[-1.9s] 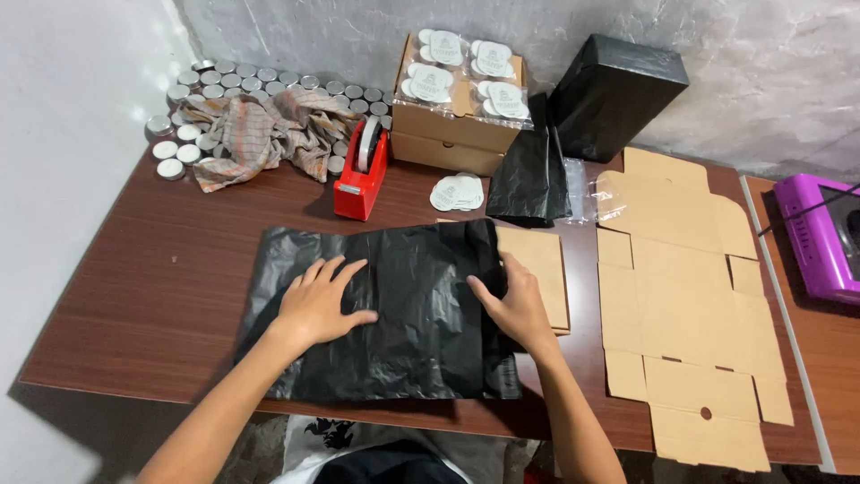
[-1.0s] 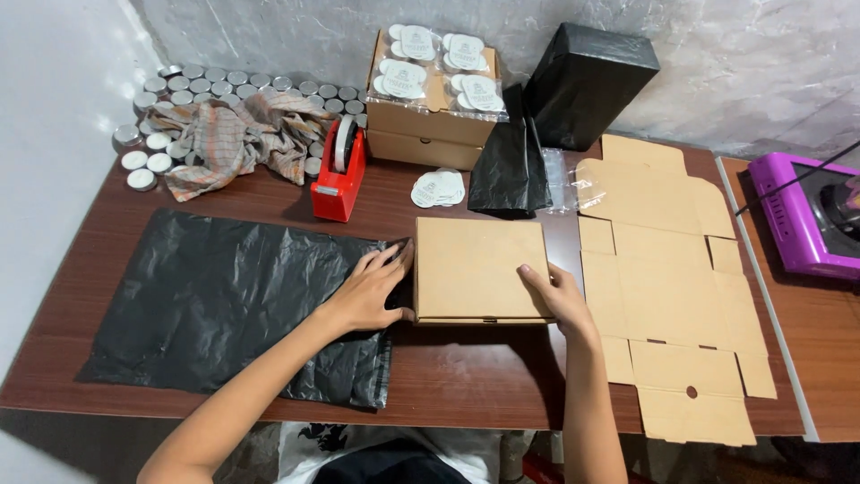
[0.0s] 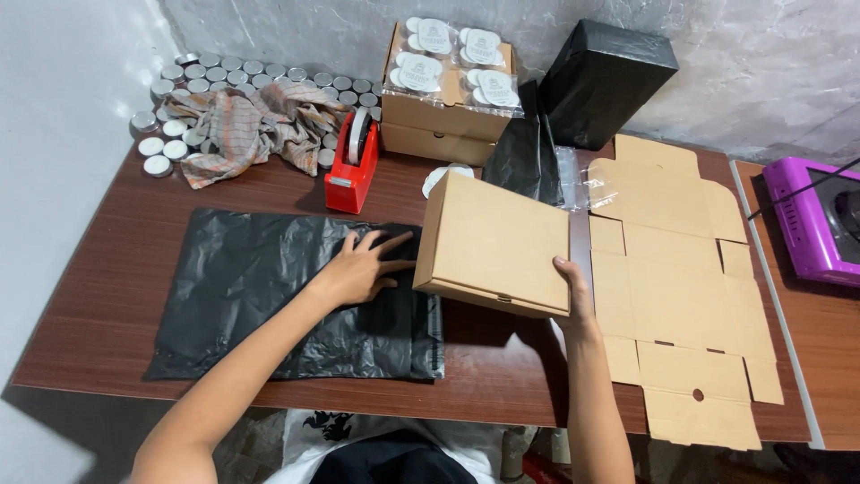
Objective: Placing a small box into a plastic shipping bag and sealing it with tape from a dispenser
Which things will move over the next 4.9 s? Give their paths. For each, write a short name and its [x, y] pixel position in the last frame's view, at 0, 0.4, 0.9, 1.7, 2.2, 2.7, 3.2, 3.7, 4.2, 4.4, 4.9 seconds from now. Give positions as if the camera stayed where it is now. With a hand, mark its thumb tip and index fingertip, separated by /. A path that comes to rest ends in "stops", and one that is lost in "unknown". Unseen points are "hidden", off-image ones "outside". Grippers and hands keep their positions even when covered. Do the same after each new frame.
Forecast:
black plastic shipping bag: [301, 296] [301, 292] [304, 293] [314, 273] [324, 248] [319, 264] [326, 261] [336, 260] [343, 255] [345, 260] [356, 295]
small brown cardboard box: [494, 246] [490, 260] [490, 266] [491, 263] [493, 256] [489, 260] [489, 265] [499, 268] [502, 270] [507, 270] [510, 279]
left hand: [394, 285]/[414, 263] [391, 276]/[402, 268] [411, 265]/[405, 266] [427, 287]/[419, 281] [420, 321]/[442, 258] [421, 323]/[455, 253] [436, 334]/[454, 250] [425, 335]/[455, 247] [457, 341]/[471, 252] [444, 288]/[446, 209] [442, 300]/[439, 226]
right hand: [557, 260]/[544, 253] [544, 263]/[540, 246] [542, 264]/[541, 247] [539, 261]/[540, 243] [538, 259]/[536, 241] [536, 262]/[532, 246] [533, 270]/[532, 254] [529, 267]/[524, 245] [523, 271]/[521, 245] [528, 270]/[525, 243] [519, 279]/[517, 242]

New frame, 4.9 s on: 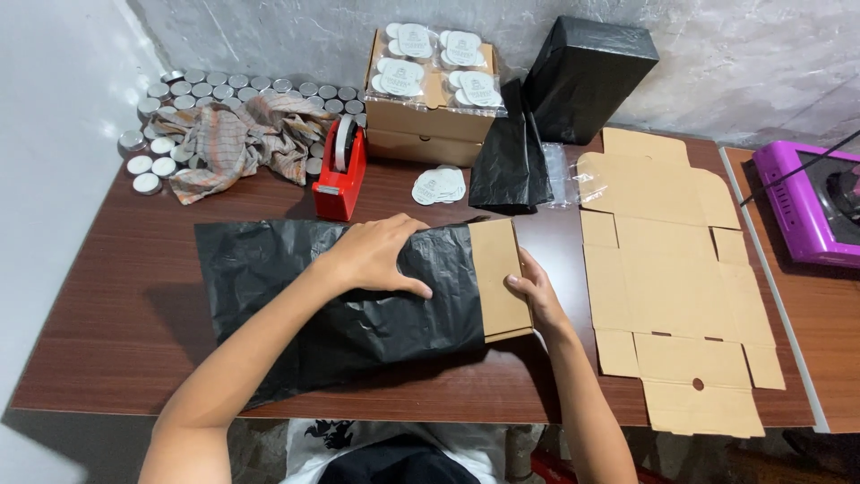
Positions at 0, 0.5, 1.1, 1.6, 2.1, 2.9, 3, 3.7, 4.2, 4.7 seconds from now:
black plastic shipping bag: [344, 302] [358, 313] [403, 300] [445, 218] [459, 188] [461, 212] [466, 220] [447, 242] [460, 238] [461, 233]
small brown cardboard box: [500, 278] [501, 279] [485, 216] [469, 154] [482, 179] [501, 216] [482, 217] hidden hidden hidden
left hand: [430, 303]/[424, 228] [422, 273]/[400, 246] [442, 258]/[436, 229] [411, 217]/[398, 179] [415, 221]/[381, 157] [421, 239]/[394, 171] [406, 233]/[387, 177] [366, 200]/[350, 204] [366, 200]/[351, 196] [379, 238]/[365, 177]
right hand: [509, 278]/[505, 240] [505, 280]/[501, 244] [490, 280]/[486, 219] [494, 271]/[532, 216] [482, 262]/[511, 212] [496, 270]/[510, 225] [521, 251]/[536, 202] [537, 229]/[553, 209] [596, 218]/[594, 213] [551, 254]/[568, 220]

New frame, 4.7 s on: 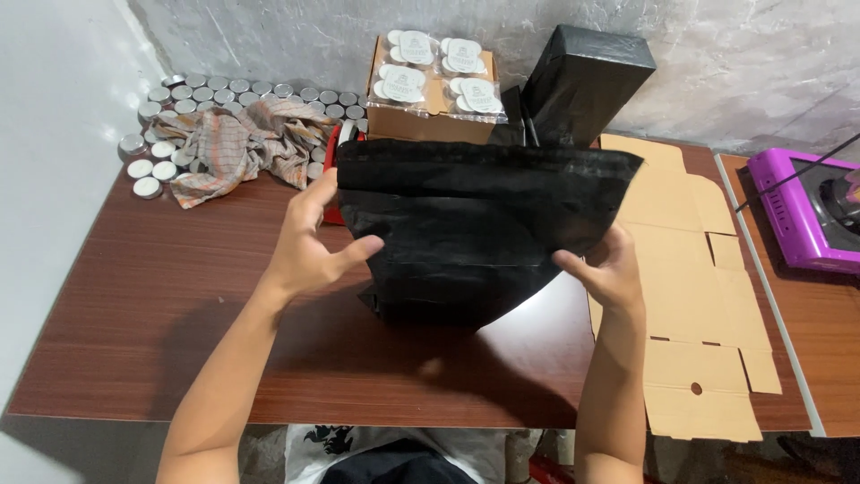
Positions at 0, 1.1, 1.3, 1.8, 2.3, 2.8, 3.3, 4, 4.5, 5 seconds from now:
black plastic shipping bag: [464, 233] [454, 263] [458, 279] [450, 285] [448, 286] [454, 277] [453, 274] [449, 262] [439, 278] [432, 287]
left hand: [383, 236]/[370, 176] [373, 232]/[365, 241] [375, 251]/[370, 259] [349, 259]/[380, 292] [245, 299]/[291, 278] [376, 295]/[347, 302] [382, 296]/[369, 295] [379, 262]/[380, 259] [376, 240]/[374, 241] [378, 248]/[377, 254]
right hand: [552, 255]/[569, 220] [535, 253]/[543, 251] [550, 270]/[546, 266] [536, 295]/[544, 303] [605, 302]/[596, 246] [529, 306]/[568, 231] [523, 314]/[551, 250] [521, 273]/[528, 268] [503, 245]/[499, 244] [488, 249]/[480, 259]

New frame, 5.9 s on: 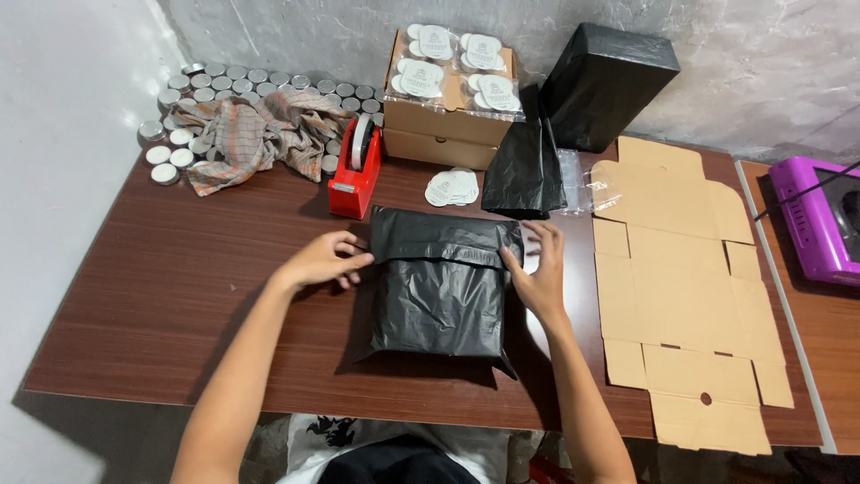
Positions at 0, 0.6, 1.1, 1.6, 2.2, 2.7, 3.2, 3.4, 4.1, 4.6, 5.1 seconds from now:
strip of clear tape: hidden hidden hidden hidden [334, 188] [336, 192] [352, 208] [353, 207] [359, 217] stops
left hand: [374, 258]/[356, 243] [352, 169]/[348, 182] [346, 171]/[338, 178] [344, 199]/[342, 197] [340, 207]/[336, 205] [366, 219]/[342, 184] [383, 245]/[350, 207] [380, 243]/[346, 203] [386, 255]/[356, 213] stops
right hand: [503, 249]/[524, 222] [465, 281]/[462, 249] [467, 276]/[461, 253] [469, 273]/[461, 253] [470, 272]/[462, 252] [467, 271]/[462, 258] [497, 245]/[517, 231] [502, 254]/[511, 241] [494, 260]/[499, 248] [495, 262]/[507, 242] [509, 243]/[520, 220]

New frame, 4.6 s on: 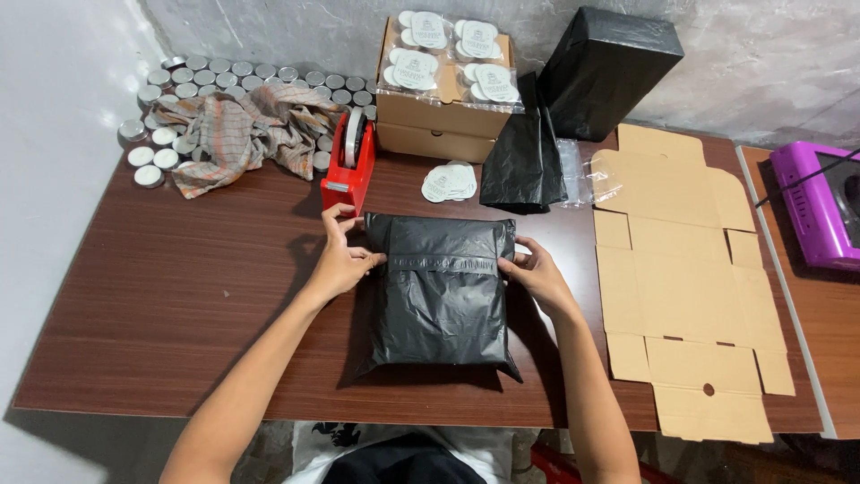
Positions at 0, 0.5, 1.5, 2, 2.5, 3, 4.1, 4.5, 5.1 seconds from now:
strip of clear tape: [353, 215] [351, 220] [377, 220] [441, 222] [481, 223] [473, 232] [441, 266] stops
left hand: [382, 256]/[349, 211] [378, 259]/[349, 210] [383, 269]/[378, 226] [372, 270]/[402, 252] [395, 256]/[423, 249] [415, 288]/[443, 268] [419, 304]/[428, 271] [418, 305]/[429, 273] [419, 306]/[425, 280]
right hand: [494, 261]/[506, 239] [509, 242]/[520, 218] [388, 238]/[388, 235] [448, 228]/[449, 230] [507, 227]/[507, 230] [474, 232]/[475, 233] [440, 267]/[440, 262] stops

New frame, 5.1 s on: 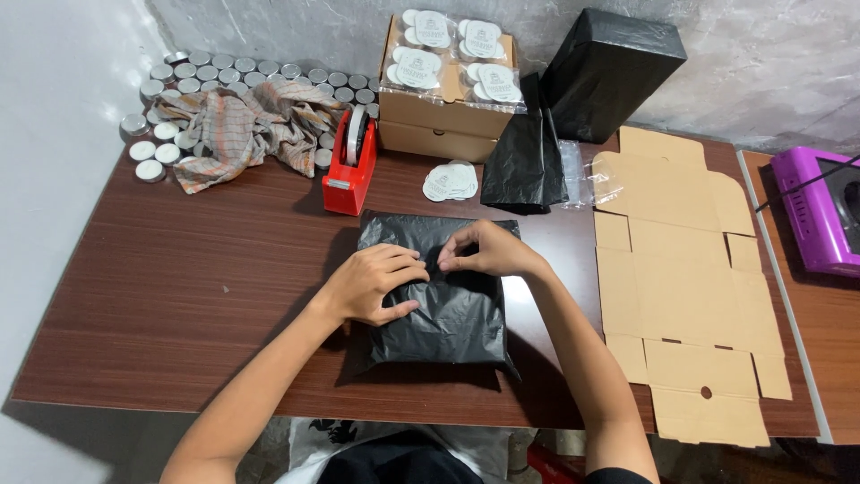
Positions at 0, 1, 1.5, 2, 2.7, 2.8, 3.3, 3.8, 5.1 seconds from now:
right hand: [440, 271]/[440, 265] [439, 271]/[440, 260] [439, 275]/[439, 258] [439, 276]/[441, 253] [439, 265]/[441, 243] [438, 275]/[442, 242] [438, 264]/[444, 235] [443, 253]/[447, 230] [436, 272]/[447, 231]

